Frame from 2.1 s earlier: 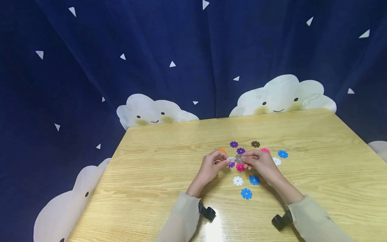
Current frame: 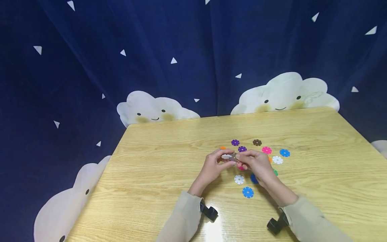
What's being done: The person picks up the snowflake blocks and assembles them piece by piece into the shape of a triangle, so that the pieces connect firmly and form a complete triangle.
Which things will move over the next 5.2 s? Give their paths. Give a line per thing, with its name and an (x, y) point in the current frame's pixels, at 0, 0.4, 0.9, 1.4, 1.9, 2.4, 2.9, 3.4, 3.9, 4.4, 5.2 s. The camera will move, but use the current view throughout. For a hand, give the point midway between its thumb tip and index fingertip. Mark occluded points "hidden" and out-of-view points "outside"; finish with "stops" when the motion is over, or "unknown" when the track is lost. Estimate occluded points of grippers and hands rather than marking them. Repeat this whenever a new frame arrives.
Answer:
blue snowflake block: (255, 179) (255, 179) (255, 179) (255, 178) (255, 172) (251, 160) (245, 160) (241, 159) (240, 156) (239, 154) (236, 157)
right hand: (238, 156) (241, 157) (251, 167) (256, 179) (257, 170) (255, 160) (249, 158) (245, 158) (243, 156) (246, 154) (242, 158)

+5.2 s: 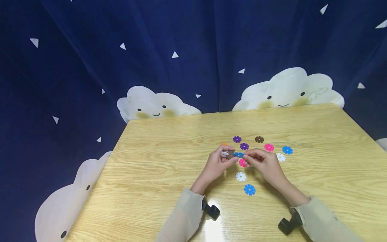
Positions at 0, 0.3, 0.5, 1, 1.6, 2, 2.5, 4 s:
green snowflake block: (273, 172) (273, 172) (273, 172) (273, 172) (275, 167) (269, 162) (259, 157) (244, 157)
right hand: (245, 156) (249, 154) (256, 155) (272, 165) (275, 167) (271, 157) (261, 154) (247, 155)

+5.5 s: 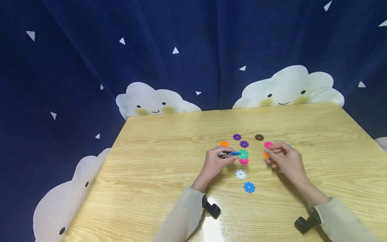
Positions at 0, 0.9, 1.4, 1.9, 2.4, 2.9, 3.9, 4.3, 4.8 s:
white snowflake block: (222, 154) (221, 154) (221, 154) (221, 154) (222, 154) (223, 156) (222, 153) (221, 150) (223, 139)
brown snowflake block: (228, 155) (227, 155) (227, 155) (227, 155) (228, 155) (229, 156) (228, 154) (228, 152) (229, 143)
blue snowflake block: (235, 153) (235, 154) (235, 154) (235, 154) (235, 154) (236, 156) (235, 155) (236, 153) (237, 145)
white snowflake block: hidden (279, 155) (277, 154) (265, 153) (254, 156) (252, 156) stops
left hand: (238, 155) (238, 155) (237, 155) (238, 155) (238, 155) (239, 157) (235, 151) (232, 149) (235, 153)
right hand: (268, 150) (281, 156) (280, 152) (268, 152) (258, 157) (255, 159) (255, 157) stops

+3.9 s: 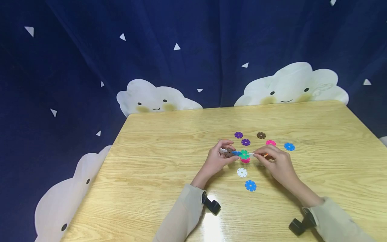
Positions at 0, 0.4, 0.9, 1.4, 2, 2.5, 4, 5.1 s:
white snowflake block: (223, 151) (222, 148) (225, 137) (222, 133) (222, 131) (222, 130) (229, 133) (227, 137)
brown snowflake block: (229, 153) (229, 150) (231, 141) (227, 138) (226, 137) (226, 136) (232, 140) (230, 143)
blue snowflake block: (236, 153) (237, 152) (239, 144) (233, 144) (231, 143) (231, 142) (235, 145) (233, 148)
green snowflake block: (244, 155) (245, 153) (245, 148) (238, 150) (235, 149) (234, 149) (237, 152) (235, 153)
white snowflake block: (252, 154) (253, 154) (252, 153) (244, 155) (241, 153) (239, 153) (240, 154) (236, 153)
orange snowflake block: (270, 153) (270, 153) (270, 153) (270, 153) (270, 153) (270, 153) (246, 154) (243, 154)
left hand: (237, 149) (234, 147) (237, 151) (243, 157) (240, 157) (240, 157) (240, 156) (245, 156)
right hand: (257, 156) (258, 154) (258, 153) (249, 156) (271, 150) (272, 154) (249, 152) (246, 151)

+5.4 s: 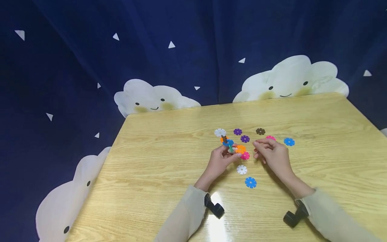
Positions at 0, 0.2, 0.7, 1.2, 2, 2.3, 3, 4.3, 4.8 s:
pink snowflake block: (270, 138) (270, 138) (270, 140) (266, 143) (249, 149) (247, 150) (246, 149) (242, 150) (242, 151)
right hand: (255, 143) (265, 139) (271, 139) (269, 140) (253, 148) (252, 149) (251, 149) (266, 142) (290, 141)

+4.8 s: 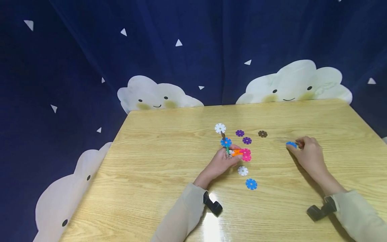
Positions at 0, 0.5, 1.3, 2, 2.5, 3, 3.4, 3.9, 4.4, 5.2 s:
white snowflake block: (220, 128) (221, 128) (222, 129) (222, 130) (225, 131) (225, 132) (221, 132) (217, 132) (211, 131) (213, 132)
brown snowflake block: (223, 136) (224, 136) (224, 137) (225, 138) (227, 139) (228, 139) (224, 139) (219, 138) (213, 138) (216, 139)
blue snowflake block: (226, 143) (227, 143) (226, 144) (227, 145) (229, 146) (229, 146) (226, 145) (221, 144) (216, 144) (217, 145)
green snowflake block: (227, 151) (228, 151) (228, 151) (228, 152) (229, 153) (229, 153) (226, 152) (222, 151) (217, 150) (218, 151)
orange snowflake block: (237, 153) (237, 153) (237, 154) (237, 154) (238, 155) (238, 155) (235, 154) (231, 153) (225, 152) (226, 153)
pink snowflake block: (245, 153) (245, 153) (245, 154) (245, 154) (246, 155) (246, 156) (243, 154) (239, 152) (233, 151) (235, 153)
blue snowflake block: (291, 145) (291, 145) (281, 149) (258, 154) (255, 154) (253, 154) (251, 154) (246, 153) (241, 151) (242, 153)
blue snowflake block: (251, 184) (251, 184) (251, 184) (251, 184) (251, 184) (251, 184) (251, 184) (251, 184) (251, 184) (256, 173)
right hand: (293, 144) (293, 145) (284, 144) (259, 151) (256, 151) (254, 151) (252, 151) (249, 149) (252, 168) (258, 171)

